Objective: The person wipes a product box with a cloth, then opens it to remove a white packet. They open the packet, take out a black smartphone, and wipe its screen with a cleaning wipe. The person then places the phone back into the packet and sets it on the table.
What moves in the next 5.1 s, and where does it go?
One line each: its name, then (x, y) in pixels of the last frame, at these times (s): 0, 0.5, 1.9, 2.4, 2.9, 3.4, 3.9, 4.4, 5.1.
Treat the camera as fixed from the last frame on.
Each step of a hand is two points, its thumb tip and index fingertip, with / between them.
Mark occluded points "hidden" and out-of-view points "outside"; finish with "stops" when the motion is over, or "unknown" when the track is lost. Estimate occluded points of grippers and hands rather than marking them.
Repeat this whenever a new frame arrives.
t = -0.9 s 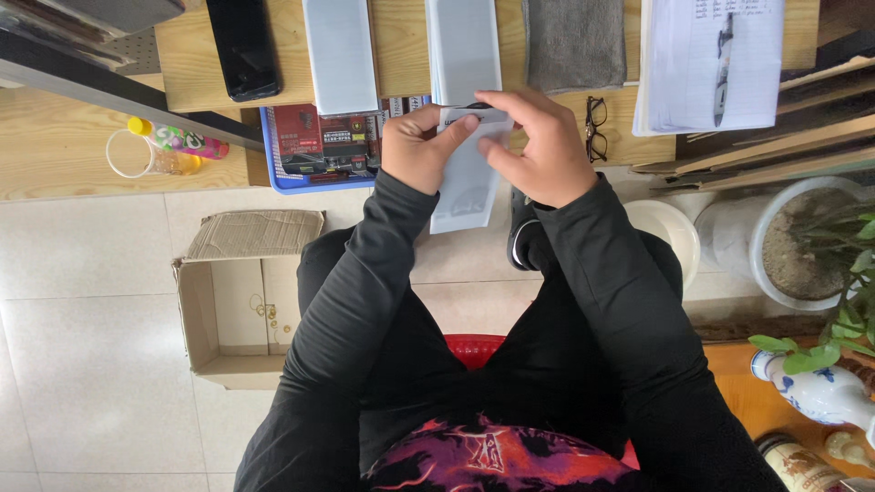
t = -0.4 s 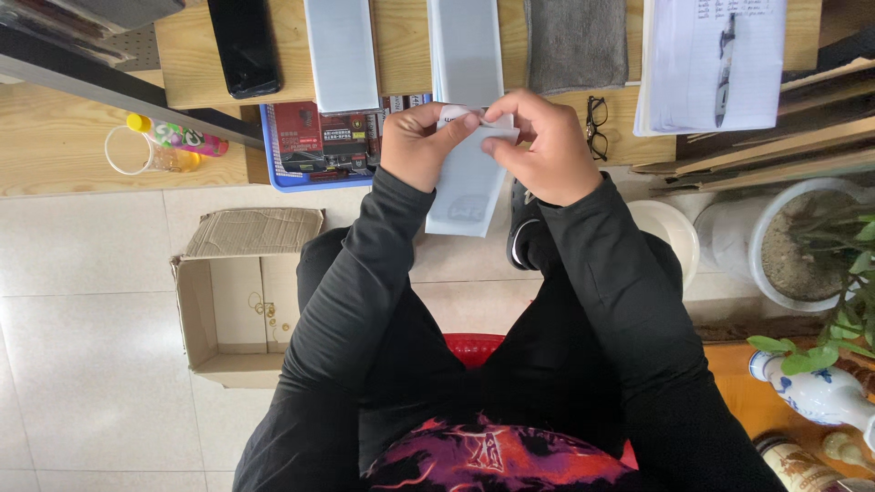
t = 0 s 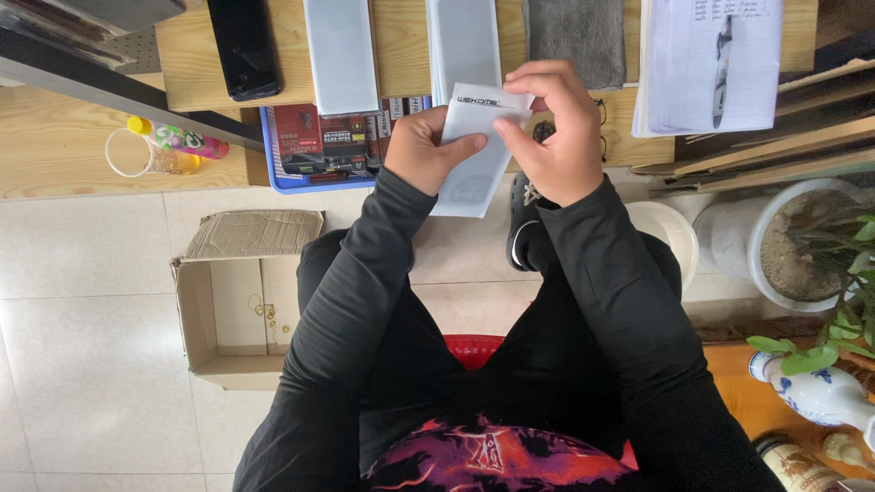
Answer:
white translucent packet: (477, 152) (474, 157) (483, 152) (471, 172) (462, 173) (394, 125) (446, 68) (332, 46) (339, 33)
left hand: (487, 145)/(484, 131) (491, 142)/(482, 139) (490, 120)/(473, 129) (473, 123)/(456, 144) (460, 110)/(465, 129) (348, 52)/(336, 104) (427, 105)/(398, 54) (312, 89)/(330, 63) (381, 94)/(335, 70)
right hand: (505, 123)/(510, 96) (489, 128)/(492, 129) (506, 114)/(502, 151) (490, 115)/(528, 148) (490, 112)/(490, 129) (437, 190)/(444, 217) (471, 134)/(473, 160) (463, 149)/(464, 163) (455, 173)/(461, 163)

